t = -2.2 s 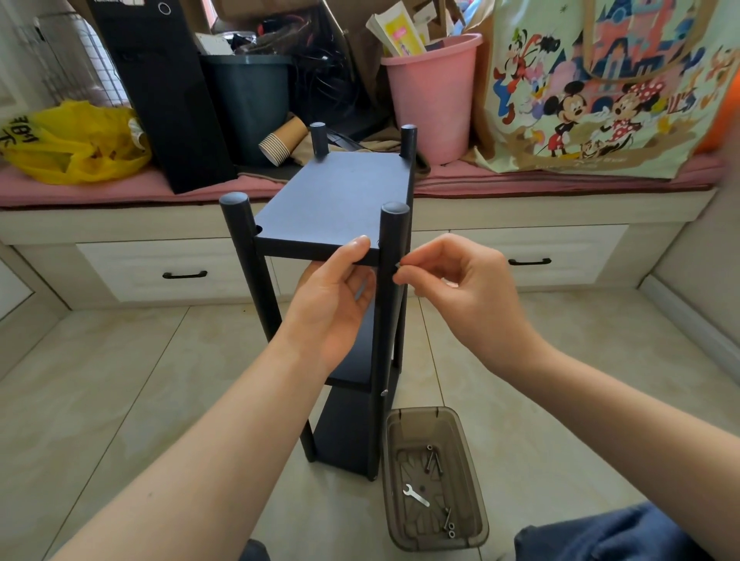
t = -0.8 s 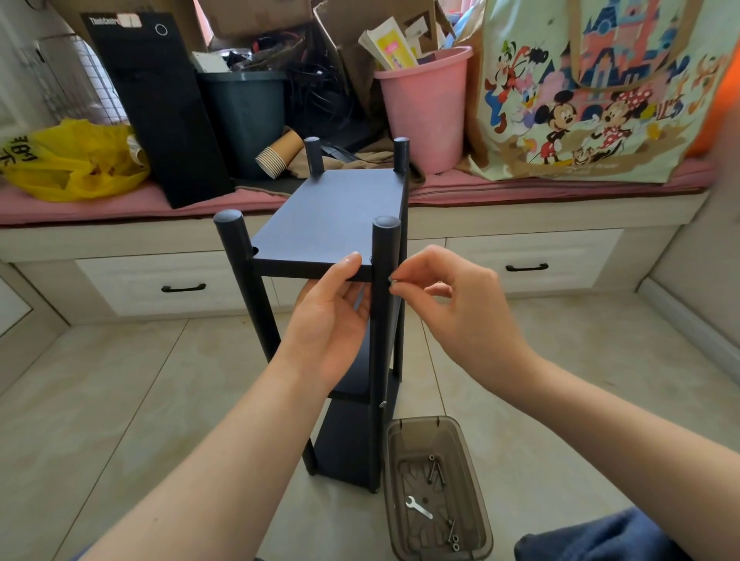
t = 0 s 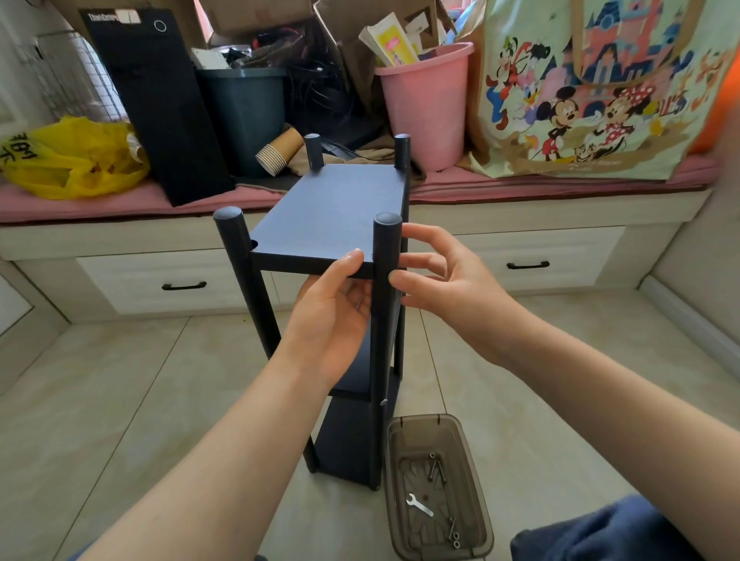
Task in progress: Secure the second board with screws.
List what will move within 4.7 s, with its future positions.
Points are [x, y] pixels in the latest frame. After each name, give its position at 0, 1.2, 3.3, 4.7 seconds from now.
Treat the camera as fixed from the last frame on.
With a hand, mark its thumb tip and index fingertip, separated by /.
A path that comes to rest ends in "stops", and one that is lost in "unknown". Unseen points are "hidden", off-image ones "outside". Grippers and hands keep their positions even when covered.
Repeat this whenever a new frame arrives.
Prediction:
black three-tier shelf rack: [362, 350] [361, 348] [373, 325] [341, 372]
left hand: [359, 252]/[365, 243] [350, 260]/[357, 260] [360, 261]/[362, 265] [346, 259]/[363, 251]
right hand: [389, 275]/[389, 230] [430, 418]/[427, 418] [435, 501]/[433, 493] [389, 277]/[376, 297]

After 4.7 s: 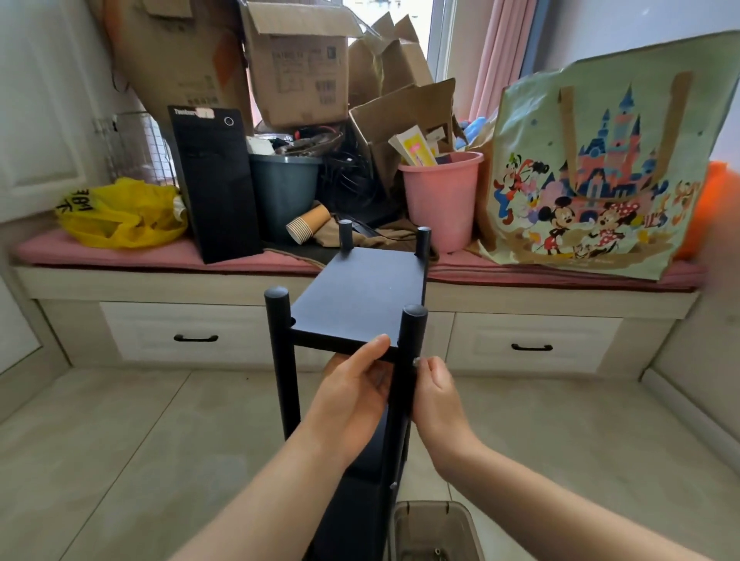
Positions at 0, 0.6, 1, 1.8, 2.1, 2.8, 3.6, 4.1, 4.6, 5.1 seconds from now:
black three-tier shelf rack: [372, 445] [316, 418] [235, 398] [160, 436] [182, 470] [191, 500] [214, 497] [214, 498] [192, 501] [230, 496]
left hand: [389, 338]/[400, 331] [313, 310]/[331, 312] [210, 300]/[227, 299] [24, 464]/[51, 442] [51, 538]/[78, 510] outside outside outside [42, 550]/[52, 542] [116, 470]/[107, 488]
right hand: [419, 356]/[406, 374] [355, 321]/[342, 341] [268, 301]/[256, 319] [111, 398]/[105, 415] [121, 455]/[116, 469] [114, 543]/[113, 559] [111, 558]/outside outside outside [121, 457]/[129, 463]

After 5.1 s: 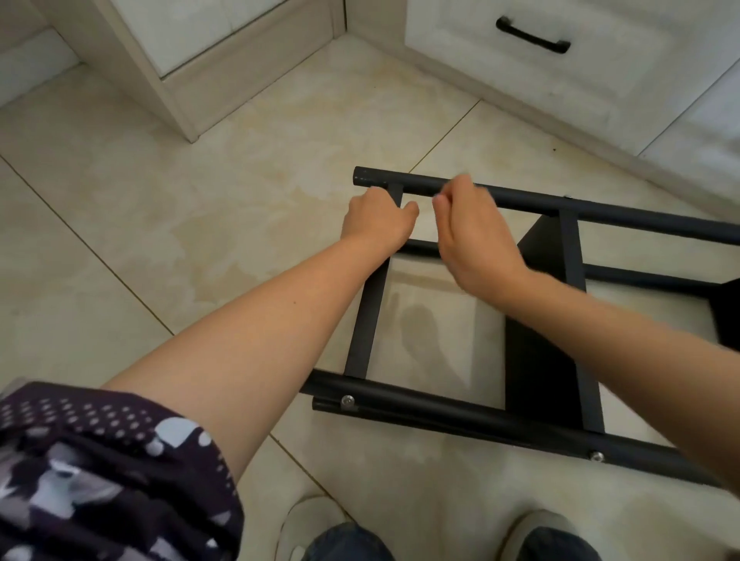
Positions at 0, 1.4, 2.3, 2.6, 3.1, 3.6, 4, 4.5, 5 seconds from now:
black three-tier shelf rack: [550, 335] [555, 309] [537, 317] [533, 318] [534, 318] [532, 316] [537, 319] stops
small silver nut: hidden hidden [395, 357] [382, 366] hidden hidden hidden hidden hidden
left hand: [409, 202]/[394, 219] [408, 346]/[394, 279] [357, 418]/[372, 325] [357, 418]/[373, 325] [359, 420]/[372, 326] [359, 421]/[374, 326] [357, 422]/[370, 326] stops
right hand: [439, 192]/[442, 207] [423, 270]/[420, 273] [395, 362]/[384, 357] [380, 373]/[377, 369] [356, 387]/[351, 386] [353, 386]/[349, 385] [351, 388]/[350, 386] [349, 387]/[349, 387] [347, 390]/[347, 394]

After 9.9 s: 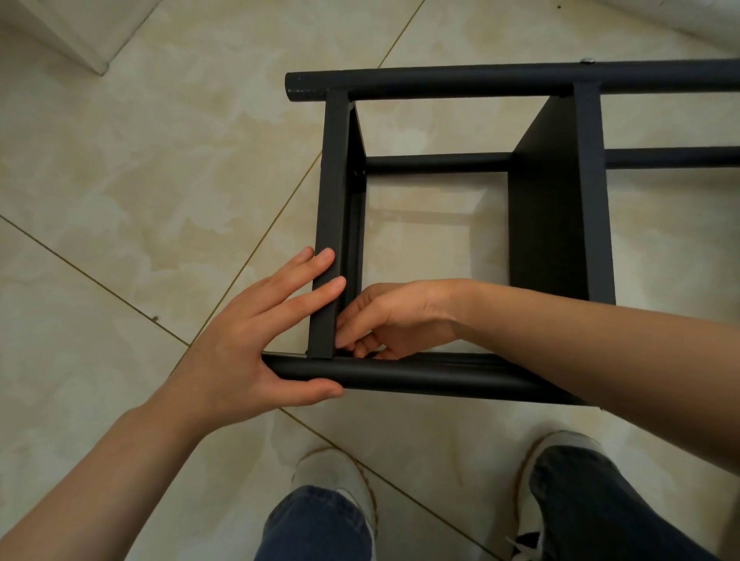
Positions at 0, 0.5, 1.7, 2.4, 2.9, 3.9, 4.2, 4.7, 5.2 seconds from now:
black three-tier shelf rack: [560, 235] [561, 234] [542, 213] [558, 233] [563, 234] [550, 233] [549, 230] [565, 242] [579, 243]
left hand: [343, 380]/[337, 275] [342, 380]/[334, 277] [348, 375]/[339, 279] [344, 383]/[342, 276] [341, 388]/[342, 274] [343, 389]/[342, 280] [344, 390]/[344, 280] [331, 380]/[316, 286] [306, 348]/[299, 307]
right hand: [333, 348]/[328, 355] [332, 350]/[331, 357] [331, 352]/[338, 354] [331, 351]/[338, 356] [331, 349]/[339, 357] [334, 348]/[328, 358] [335, 348]/[328, 354] [388, 384]/[376, 369] [426, 378]/[397, 357]

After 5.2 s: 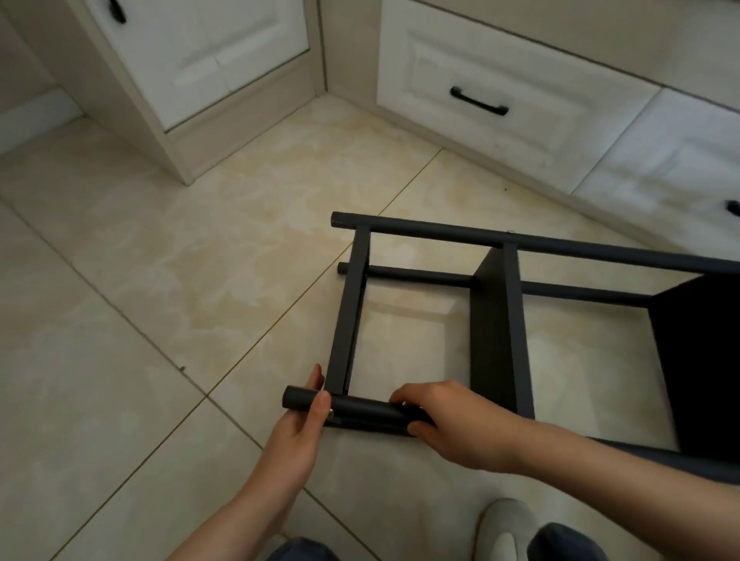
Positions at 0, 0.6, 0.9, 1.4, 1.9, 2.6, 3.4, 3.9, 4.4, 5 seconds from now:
black three-tier shelf rack: [499, 335] [542, 302] [593, 254] outside hidden outside outside hidden outside outside
left hand: [323, 388]/[319, 362] [337, 279]/[336, 249] [377, 114]/[361, 102] unknown
right hand: [403, 420]/[384, 406] [439, 357]/[424, 328] [480, 293]/[467, 251] [695, 212]/[694, 111] unknown

